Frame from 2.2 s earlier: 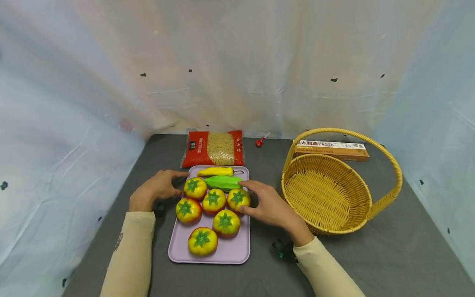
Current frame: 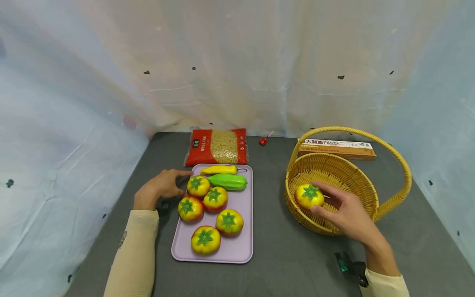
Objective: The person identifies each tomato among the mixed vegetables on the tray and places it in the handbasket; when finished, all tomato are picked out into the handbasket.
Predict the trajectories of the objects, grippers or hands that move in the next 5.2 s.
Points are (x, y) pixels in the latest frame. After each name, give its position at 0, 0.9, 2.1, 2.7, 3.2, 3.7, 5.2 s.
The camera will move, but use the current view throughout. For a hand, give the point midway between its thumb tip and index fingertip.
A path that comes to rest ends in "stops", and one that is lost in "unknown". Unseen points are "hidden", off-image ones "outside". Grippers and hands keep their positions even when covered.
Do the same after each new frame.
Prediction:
yellow-red tomato: (229, 223) (229, 223) (229, 223) (229, 223) (253, 210) (325, 208) (317, 209)
right hand: (308, 196) (305, 194) (232, 223) (228, 223) (254, 209) (328, 206) (317, 202)

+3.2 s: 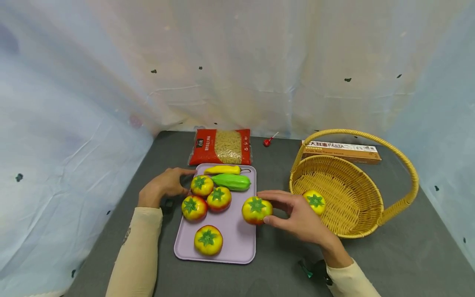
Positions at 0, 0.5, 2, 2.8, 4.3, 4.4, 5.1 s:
yellow-red tomato: (257, 210) (329, 211) (321, 212) stops
yellow-red tomato: (209, 241) (209, 241) (209, 241) (209, 241) (206, 239) (206, 239) (239, 223)
right hand: (258, 209) (332, 208) (321, 205) (239, 226) (201, 241) (201, 240) (236, 222)

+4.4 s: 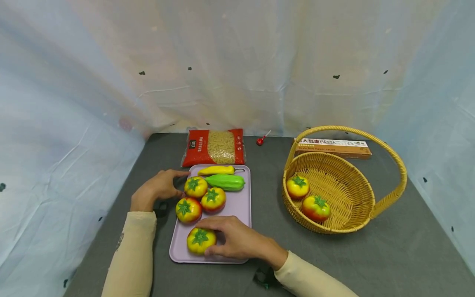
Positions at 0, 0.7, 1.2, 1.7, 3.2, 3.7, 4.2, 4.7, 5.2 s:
yellow-red tomato: (201, 241) (234, 223) (313, 219) (344, 214) (313, 208) stops
yellow-red tomato: (213, 200) (213, 200) (213, 200) (213, 200) (213, 200) (213, 200) (213, 200) (213, 203) (215, 209)
right hand: (196, 242) (230, 222) (313, 216) (344, 210) (316, 197) (271, 194) (220, 192) (209, 197) (211, 209)

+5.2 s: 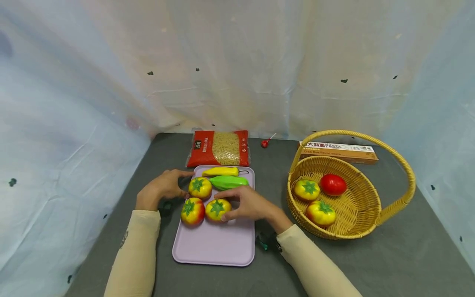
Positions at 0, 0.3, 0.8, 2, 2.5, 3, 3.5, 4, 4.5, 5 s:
yellow-red tomato: (218, 210) (221, 211) (262, 215) (336, 219) (315, 212) (319, 212) (314, 213) stops
right hand: (214, 210) (218, 210) (262, 213) (333, 216) (313, 210) (319, 205) (297, 201) (239, 203) (199, 212) (185, 217)

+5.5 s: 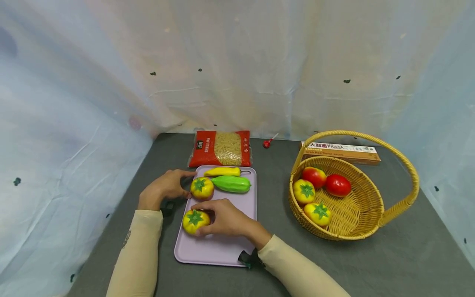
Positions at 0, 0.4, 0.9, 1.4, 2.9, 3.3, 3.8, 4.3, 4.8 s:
yellow-red tomato: (196, 222) (208, 221) (260, 215) (337, 218) (329, 220) (338, 218) stops
right hand: (190, 222) (204, 222) (258, 215) (335, 214) (325, 217) (329, 211) (323, 202) (280, 190) (226, 184)

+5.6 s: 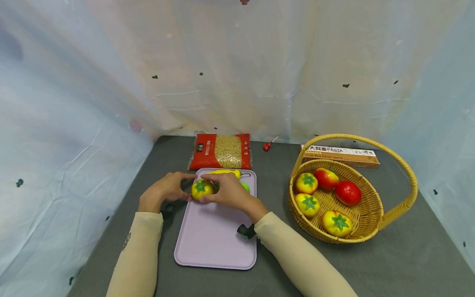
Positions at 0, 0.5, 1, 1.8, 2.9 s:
yellow-red tomato: (203, 191) (201, 196) (227, 196) (331, 191) (331, 198)
right hand: (197, 189) (195, 196) (224, 196) (332, 190) (332, 189)

